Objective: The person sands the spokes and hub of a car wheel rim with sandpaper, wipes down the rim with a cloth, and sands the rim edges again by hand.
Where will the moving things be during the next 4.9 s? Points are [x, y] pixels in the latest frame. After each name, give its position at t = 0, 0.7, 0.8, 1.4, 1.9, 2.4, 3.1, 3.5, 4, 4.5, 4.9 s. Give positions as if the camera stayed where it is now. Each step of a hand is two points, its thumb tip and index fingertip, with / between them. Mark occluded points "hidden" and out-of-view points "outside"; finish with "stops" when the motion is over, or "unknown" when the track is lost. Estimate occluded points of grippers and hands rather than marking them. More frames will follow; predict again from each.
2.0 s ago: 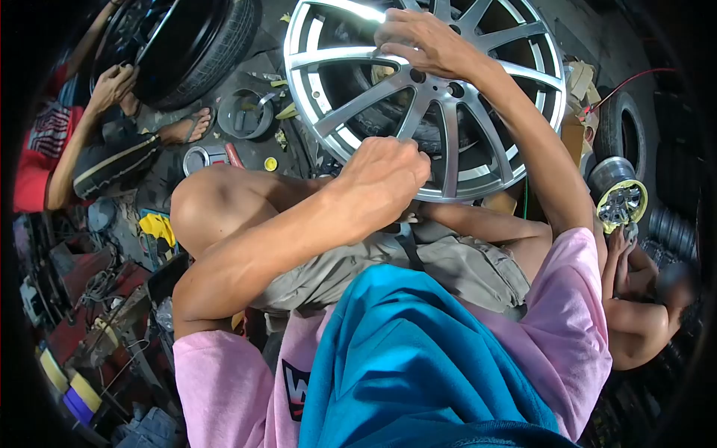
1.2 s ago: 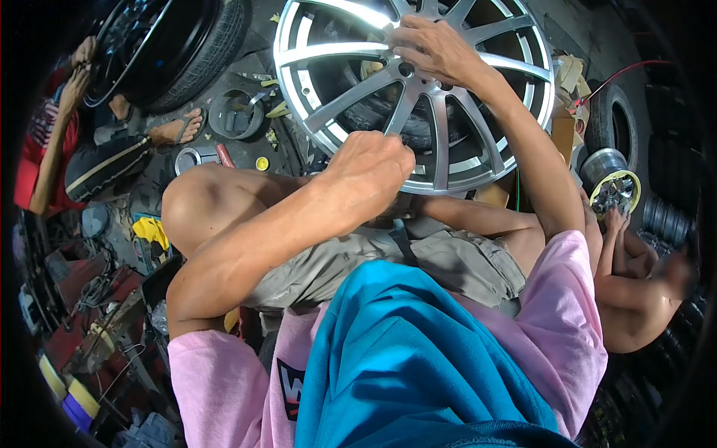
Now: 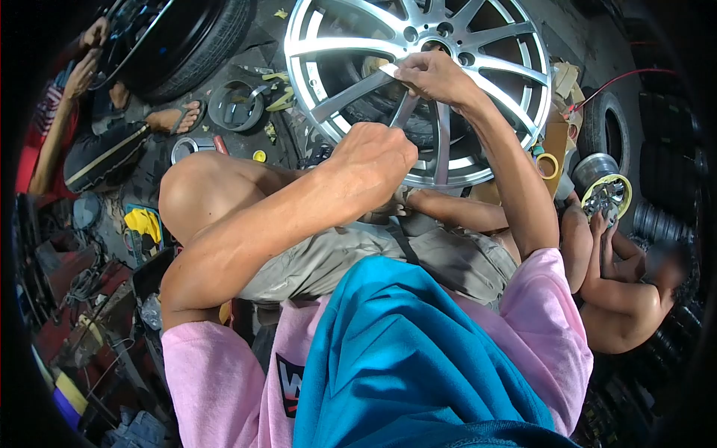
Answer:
small grey sanding strip: [390, 71] [384, 75] [373, 80] [335, 70] [298, 39] [284, 48] [285, 46] [297, 41] [338, 37] [318, 38] [332, 39]
left hand: [399, 171]/[392, 163] [395, 176]/[384, 173] [390, 181]/[376, 179] [415, 360]/[424, 342] [372, 328]/[367, 306] [365, 295]/[347, 269] [377, 273]/[355, 274] [377, 261]/[341, 271] [388, 258]/[357, 263] [385, 265]/[376, 249] [387, 261]/[371, 251]
right hand: [395, 71]/[399, 81] [387, 78]/[392, 85] [378, 82]/[383, 88] [343, 74]/[352, 71] [306, 36]/[303, 28] [293, 44]/[292, 34] [292, 46]/[292, 35] [305, 41]/[306, 32] [343, 41]/[343, 32] [322, 36]/[322, 29] [339, 38]/[338, 30]

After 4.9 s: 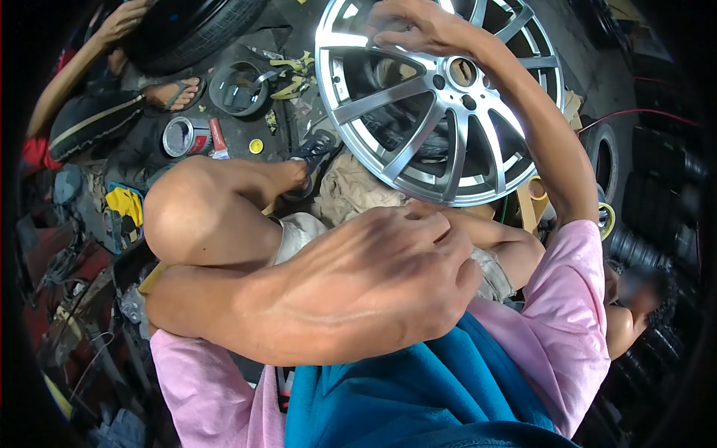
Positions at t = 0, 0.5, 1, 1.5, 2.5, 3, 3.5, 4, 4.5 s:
small grey sanding strip: [372, 39] [417, 52] [428, 62] [424, 59] [381, 40] [382, 39] [383, 39] [393, 44] [421, 54]
left hand: [430, 291]/[419, 282] [424, 287]/[436, 274] [431, 284]/[428, 269] [427, 277]/[434, 258] [418, 245]/[417, 244] [420, 246]/[415, 241] [431, 245]/[424, 239] [430, 249]/[427, 242] [431, 243]/[438, 234]
right hand: [381, 40]/[379, 31] [422, 52]/[420, 44] [434, 62]/[431, 52] [432, 64]/[429, 59] [389, 39]/[383, 32] [392, 36]/[386, 30] [397, 36]/[391, 32] [405, 43]/[400, 38] [430, 56]/[427, 50]

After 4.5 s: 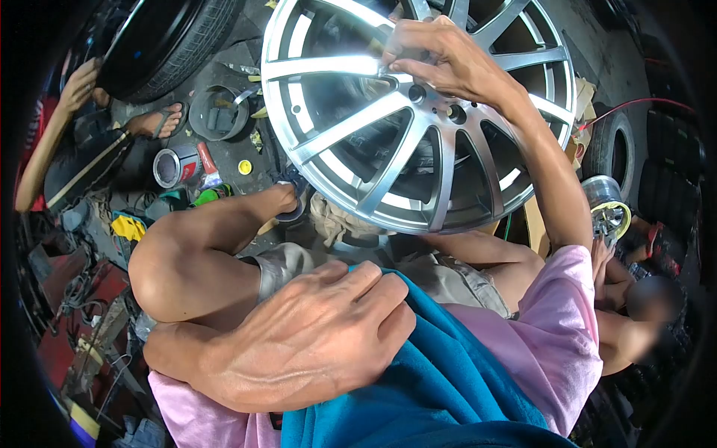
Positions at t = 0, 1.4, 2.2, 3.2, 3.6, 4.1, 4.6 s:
small grey sanding strip: [385, 68] [258, 75] [320, 58] [318, 34] [437, 154] [401, 186] [298, 163]
left hand: [376, 328]/[383, 320] [231, 238]/[215, 211] [249, 287]/[230, 232] [350, 350]/[352, 327] [355, 319]/[352, 305] [345, 210]/[324, 184] [338, 231]/[322, 211]
right hand: [396, 70]/[394, 61] [275, 65]/[270, 55] [328, 61]/[324, 48] [303, 60]/[339, 48] [440, 174]/[432, 167] [414, 199]/[409, 187] [319, 168]/[312, 150]

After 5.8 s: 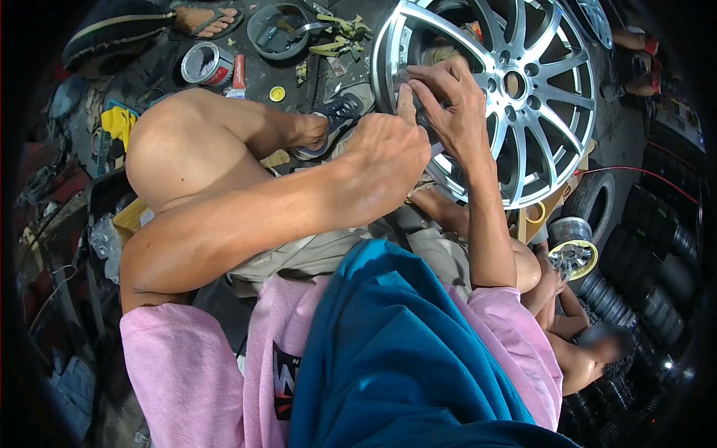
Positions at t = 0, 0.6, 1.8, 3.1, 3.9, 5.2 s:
small grey sanding strip: [401, 80] [402, 80] [401, 84] [403, 88] [403, 84] [419, 100]
left hand: [414, 162]/[401, 145] [410, 160]/[400, 144] [398, 164]/[400, 151] [396, 168]/[402, 152] [398, 167]/[401, 152] [416, 184]/[410, 160]
right hand: [418, 86]/[414, 71] [417, 85]/[413, 71] [417, 89]/[414, 77] [419, 94]/[416, 82] [417, 86]/[415, 71] [427, 116]/[429, 104]

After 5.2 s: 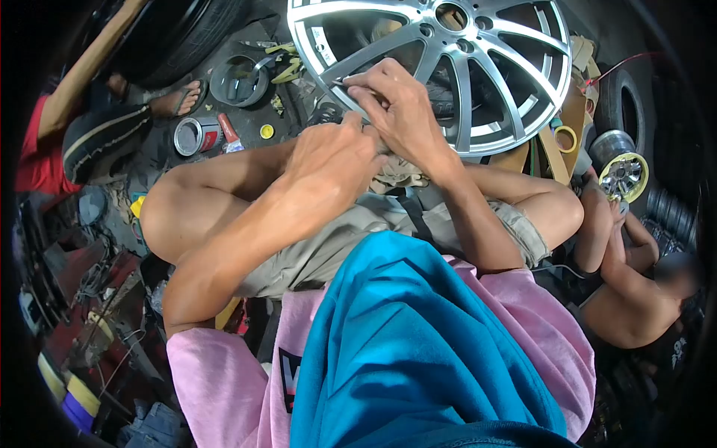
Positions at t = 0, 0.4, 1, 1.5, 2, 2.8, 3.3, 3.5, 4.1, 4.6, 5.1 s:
small grey sanding strip: [342, 85] [335, 83] [330, 85] [335, 86] [372, 87] [344, 95] [340, 96] [336, 93] [335, 81] [402, 128] [422, 131]
left hand: [377, 163]/[362, 143] [367, 176]/[351, 162] [366, 176]/[353, 161] [368, 175]/[354, 159] [359, 146]/[345, 130] [347, 230]/[355, 210] [324, 255]/[336, 227] [348, 234]/[347, 222] [353, 190]/[345, 166] [392, 125]/[369, 129] [382, 151]/[359, 147]
right hand: [357, 95]/[354, 84] [344, 90]/[343, 80] [340, 86]/[338, 77] [347, 88]/[344, 80] [373, 86]/[375, 79] [353, 97]/[357, 89] [344, 98]/[351, 91] [340, 95]/[347, 89] [335, 80]/[341, 70] [409, 135]/[404, 132] [433, 136]/[429, 136]

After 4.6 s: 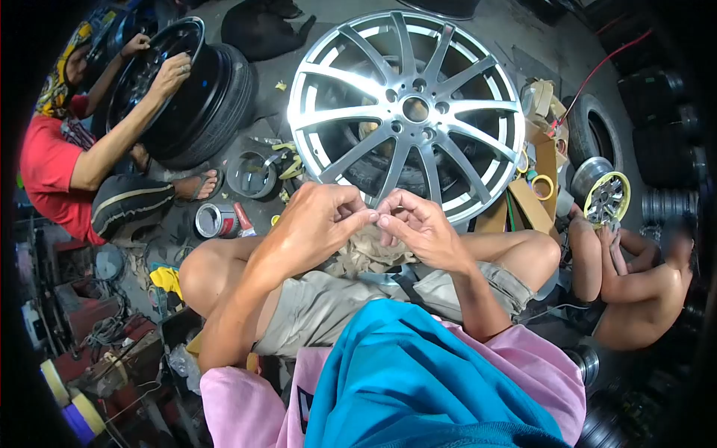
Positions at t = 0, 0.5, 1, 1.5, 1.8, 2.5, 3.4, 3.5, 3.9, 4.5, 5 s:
small grey sanding strip: [375, 215] [396, 215] [394, 172] [348, 110] [336, 110] stops
left hand: [367, 214]/[353, 219] [366, 234]/[350, 232] [367, 248]/[353, 240] [362, 237]/[356, 218] [359, 240]/[351, 225] [363, 235]/[357, 218] [363, 242]/[358, 217] stops
right hand: [381, 220]/[379, 218] [404, 217]/[402, 217] [396, 171]/[395, 168] [353, 111]/[350, 101] [343, 107]/[339, 100] [339, 111]/[336, 106] stops

